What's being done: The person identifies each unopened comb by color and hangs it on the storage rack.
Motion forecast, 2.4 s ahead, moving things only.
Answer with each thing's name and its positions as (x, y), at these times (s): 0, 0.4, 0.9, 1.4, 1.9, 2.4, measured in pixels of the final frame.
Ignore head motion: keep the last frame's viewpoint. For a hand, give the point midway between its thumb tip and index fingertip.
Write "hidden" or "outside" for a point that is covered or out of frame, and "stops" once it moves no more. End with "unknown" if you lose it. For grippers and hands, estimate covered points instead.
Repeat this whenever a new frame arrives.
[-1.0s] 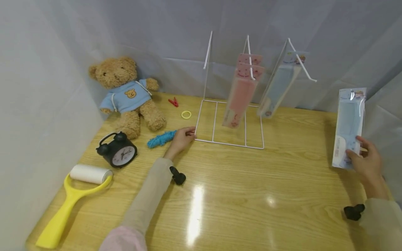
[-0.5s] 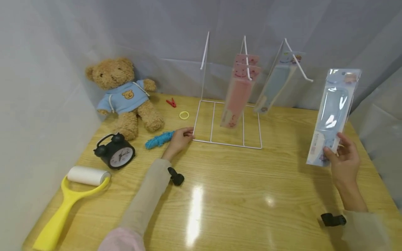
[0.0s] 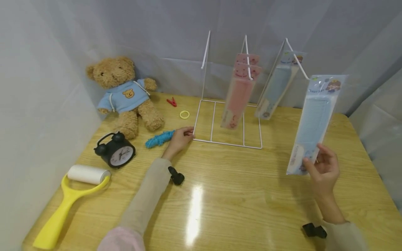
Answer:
packaged light blue comb: (315, 124) (304, 125) (297, 121) (289, 106) (288, 102) (287, 100)
right hand: (302, 150) (293, 149) (286, 143) (277, 127) (275, 123) (275, 122)

